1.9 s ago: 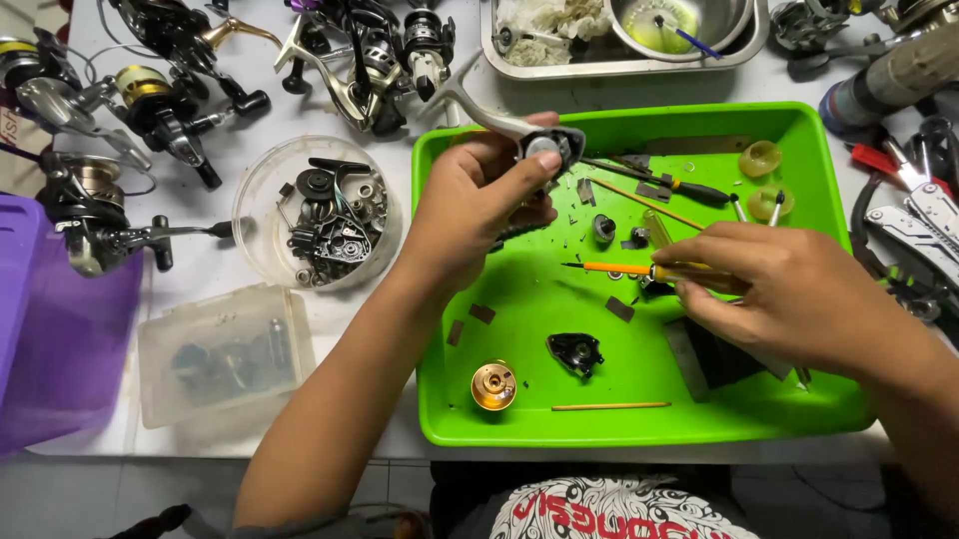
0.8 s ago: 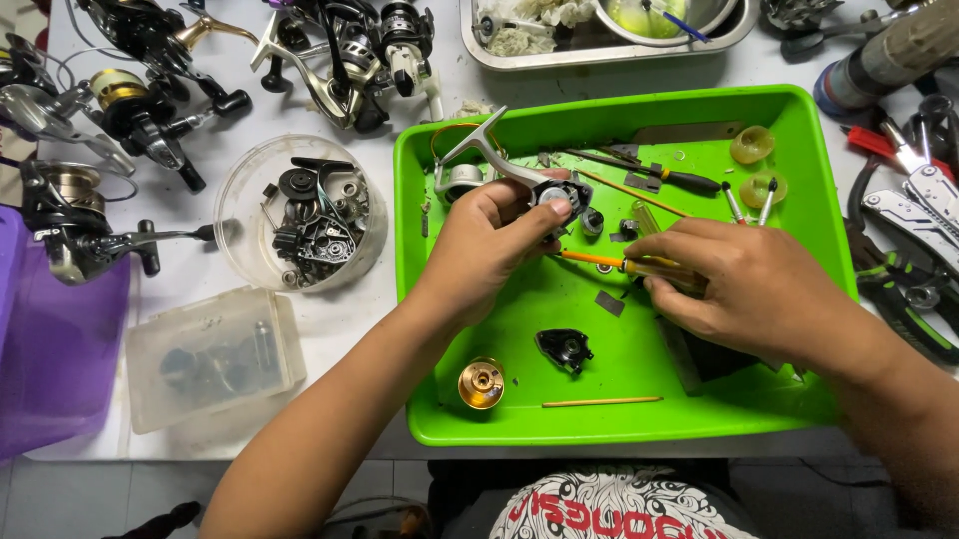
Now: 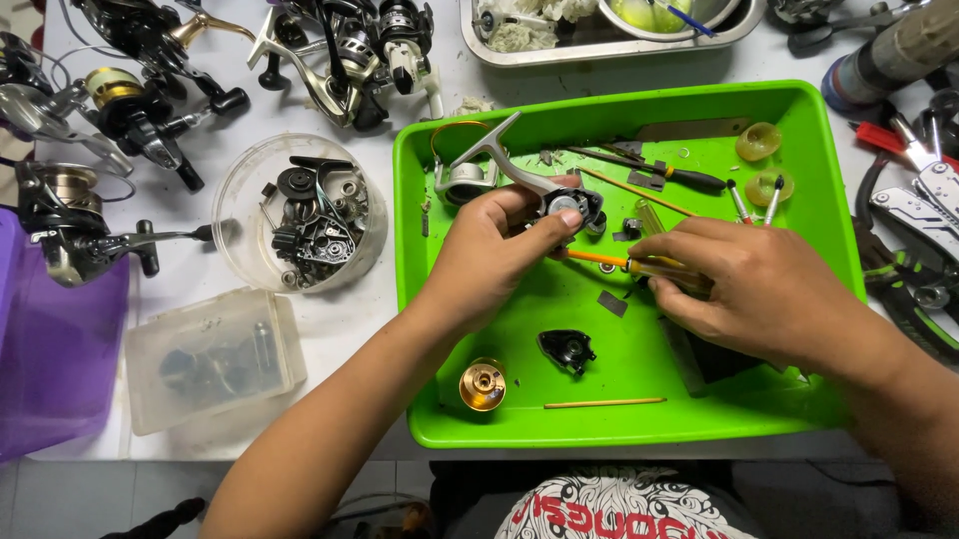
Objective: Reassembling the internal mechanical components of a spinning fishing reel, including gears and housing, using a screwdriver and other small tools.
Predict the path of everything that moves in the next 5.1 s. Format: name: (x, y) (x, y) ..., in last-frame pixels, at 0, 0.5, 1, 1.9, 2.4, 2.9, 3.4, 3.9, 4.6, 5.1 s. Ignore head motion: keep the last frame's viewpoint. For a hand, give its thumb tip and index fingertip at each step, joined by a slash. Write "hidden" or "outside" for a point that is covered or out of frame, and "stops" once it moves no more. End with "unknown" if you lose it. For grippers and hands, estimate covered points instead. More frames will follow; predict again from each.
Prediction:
silver fishing reel body: (551, 195) (554, 196) (554, 197) (548, 198) (550, 197) (547, 198) (563, 214) (553, 205) (536, 193) (535, 193)
orange and yellow screwdriver: (638, 266) (640, 266) (642, 264) (662, 245) (659, 247) (655, 241) (669, 253) (661, 248) (658, 243) (656, 239)
round metal drive gear: (563, 210) (566, 213) (566, 214) (557, 215) (557, 213) (552, 214) (568, 232) (559, 223) (538, 211) (537, 211)
left hand: (576, 214)/(583, 185) (578, 218)/(584, 187) (577, 219)/(585, 196) (565, 224)/(581, 185) (563, 219)/(581, 185) (560, 220)/(579, 188) (578, 241)/(592, 208) (570, 231)/(583, 192) (543, 219)/(562, 178) (544, 218)/(563, 179)
right hand: (653, 284)/(637, 256) (655, 283)/(636, 257) (658, 282)/(639, 253) (677, 259)/(663, 238) (673, 268)/(658, 245) (674, 264)/(654, 239) (667, 274)/(647, 246) (667, 268)/(648, 242) (672, 263)/(660, 238) (675, 262)/(660, 237)

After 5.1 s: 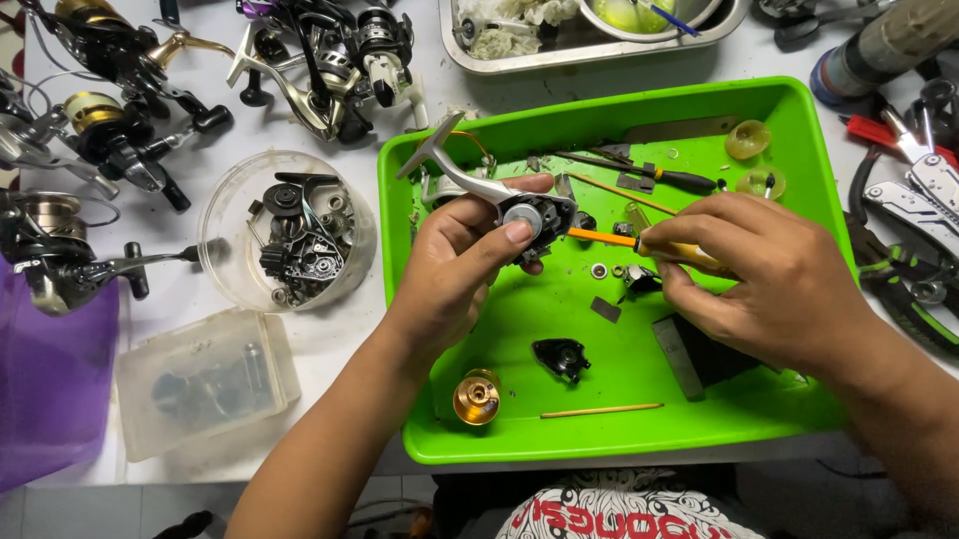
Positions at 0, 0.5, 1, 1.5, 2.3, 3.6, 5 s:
silver fishing reel body: (518, 204) (517, 205) (511, 204) (509, 200) (520, 208) (529, 202) (506, 164)
orange and yellow screwdriver: (644, 244) (650, 237) (645, 259) (655, 257) (651, 260) (650, 256) (890, 118)
round metal drive gear: (521, 222) (521, 225) (516, 224) (512, 219) (524, 225) (533, 218) (508, 182)
left hand: (528, 229)/(547, 187) (528, 233)/(545, 193) (519, 234)/(542, 187) (517, 228)/(537, 183) (528, 234)/(551, 193) (542, 223)/(558, 190) (517, 195)/(531, 144)
right hand: (664, 266)/(648, 242) (671, 259)/(657, 234) (664, 278)/(651, 253) (682, 270)/(665, 244) (675, 276)/(658, 252) (668, 267)/(654, 254) (887, 149)/(885, 92)

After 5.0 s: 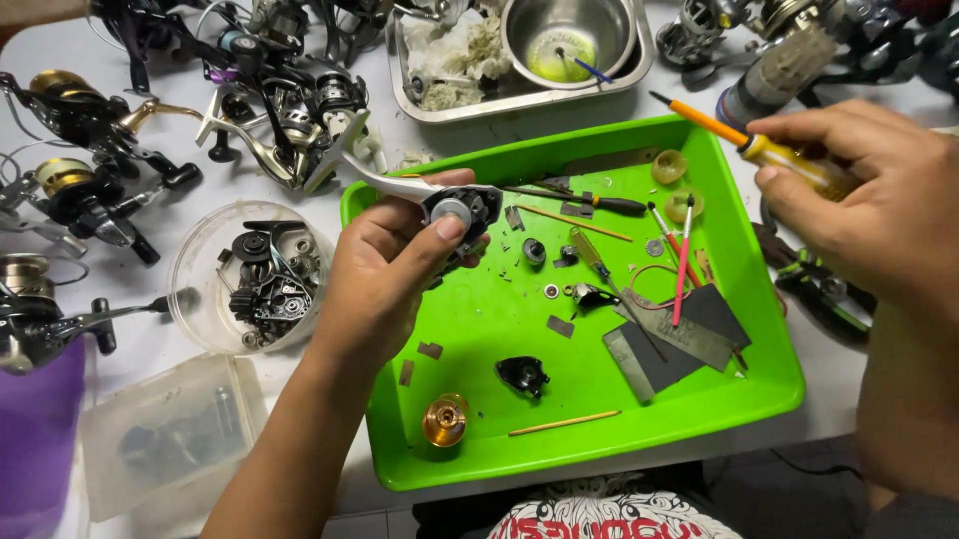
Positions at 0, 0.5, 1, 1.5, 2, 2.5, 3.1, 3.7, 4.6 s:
silver fishing reel body: (447, 201) (465, 184) (459, 185) (480, 193) (508, 216) (523, 234) (542, 238) (550, 207) (552, 207)
orange and yellow screwdriver: (752, 145) (792, 134) (626, 201) (600, 200) (563, 143) stops
round metal drive gear: (450, 216) (474, 195) (468, 196) (489, 204) (515, 228) (530, 244) (547, 246) (557, 215) (557, 214)
left hand: (455, 226)/(468, 182) (482, 204)/(493, 170) (475, 203)/(486, 171) (491, 229)/(499, 172) (514, 262)/(527, 210) (517, 275)/(517, 187) (500, 233)/(508, 177) (503, 228)/(498, 232) (493, 221)/(481, 238)
right hand: (765, 169)/(756, 123) (783, 166)/(792, 108) (620, 230)/(624, 182) (599, 192)/(609, 155) (550, 203)/(543, 189) (539, 296)/(495, 209) (547, 278)/(522, 234) (555, 248)/(537, 197) (556, 244)/(538, 195)

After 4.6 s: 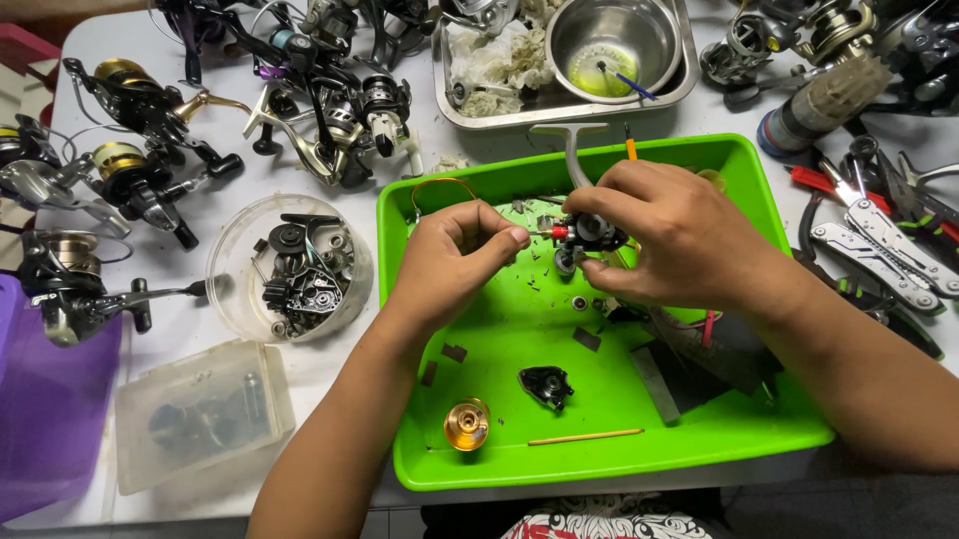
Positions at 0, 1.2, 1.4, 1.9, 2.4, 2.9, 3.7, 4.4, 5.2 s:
silver fishing reel body: (587, 220) (587, 218) (587, 217) (585, 211) (586, 212) (590, 212) (606, 214) stops
right hand: (588, 258)/(575, 208) (584, 260)/(569, 202) (585, 262)/(569, 205) (602, 232)/(566, 204) (601, 233)/(569, 202) (610, 229)/(570, 203) (630, 231)/(590, 204) (628, 228)/(591, 200) (629, 228)/(592, 194)

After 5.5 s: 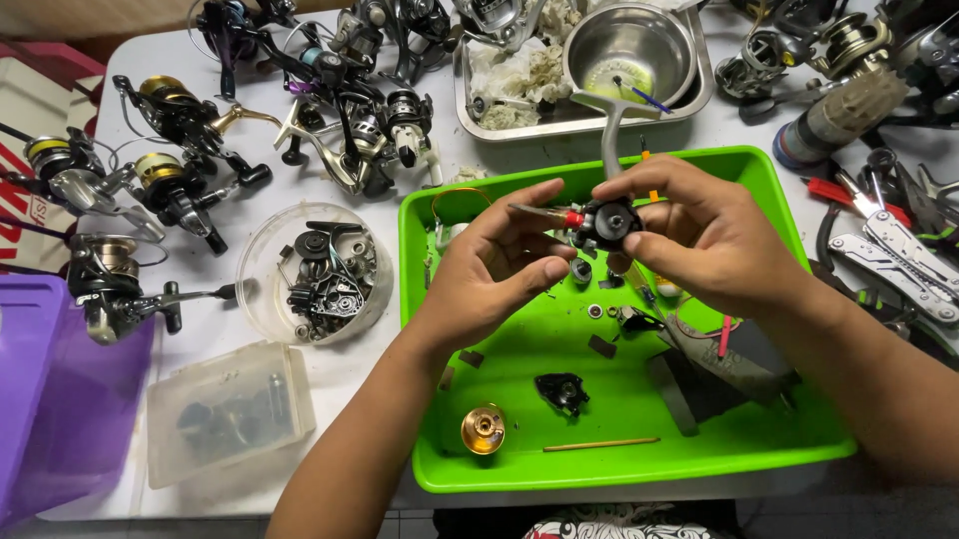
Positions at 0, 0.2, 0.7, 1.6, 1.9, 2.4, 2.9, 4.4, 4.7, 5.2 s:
silver fishing reel body: (610, 213) (600, 227) (593, 228) (589, 249) (593, 249) (630, 213) (764, 129) (717, 149) (638, 215) (596, 215)
thin metal main shaft: (541, 211) (535, 232) (531, 219) (537, 235) (534, 230) (525, 209) (518, 180) (632, 79) (614, 81) (614, 81)
round metal drive gear: (613, 222) (604, 233) (596, 234) (589, 256) (593, 256) (635, 220) (770, 135) (723, 154) (643, 221) (597, 224)
left hand: (559, 264)/(556, 190) (559, 260)/(565, 221) (549, 247)/(555, 219) (529, 222)/(555, 222) (514, 209)/(545, 216) (479, 190)/(512, 186) (488, 153)/(508, 132) (623, 70)/(625, 57) (598, 205)/(610, 179) (582, 232)/(592, 186)
right hand: (624, 240)/(602, 198) (620, 247)/(587, 203) (600, 282)/(579, 210) (591, 283)/(573, 226) (600, 284)/(580, 226) (618, 244)/(619, 177) (732, 163)/(754, 85) (710, 195)/(706, 116) (628, 249)/(619, 197) (629, 217)/(639, 202)

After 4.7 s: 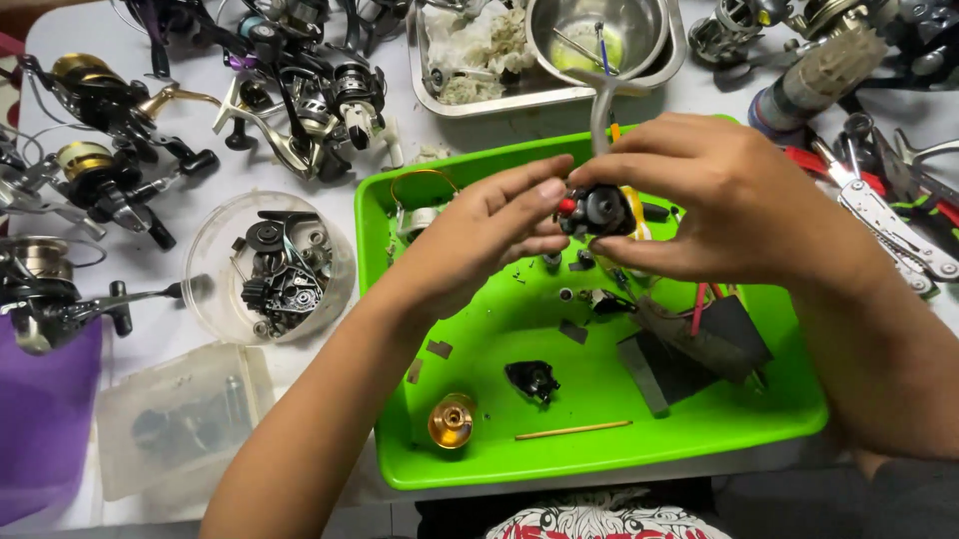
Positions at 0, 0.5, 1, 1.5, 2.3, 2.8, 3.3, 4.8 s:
silver fishing reel body: (599, 201) (558, 199) (554, 196) (553, 202) (565, 210) (555, 201) (549, 188) (554, 196)
round metal drive gear: (604, 207) (559, 209) (555, 204) (555, 211) (568, 220) (589, 191) (606, 179) (578, 63)
left hand: (555, 191)/(574, 160) (542, 219)/(555, 167) (544, 221)/(552, 172) (554, 238)/(553, 168) (565, 244)/(566, 181) (539, 212)/(547, 162) (526, 199)/(529, 154) (539, 205)/(548, 163)
right hand: (590, 237)/(578, 181) (590, 203)/(600, 186) (573, 209)/(580, 201) (567, 218)/(570, 202) (575, 212)/(582, 212) (603, 186)/(604, 181) (619, 180)/(612, 171) (583, 175)/(577, 166)

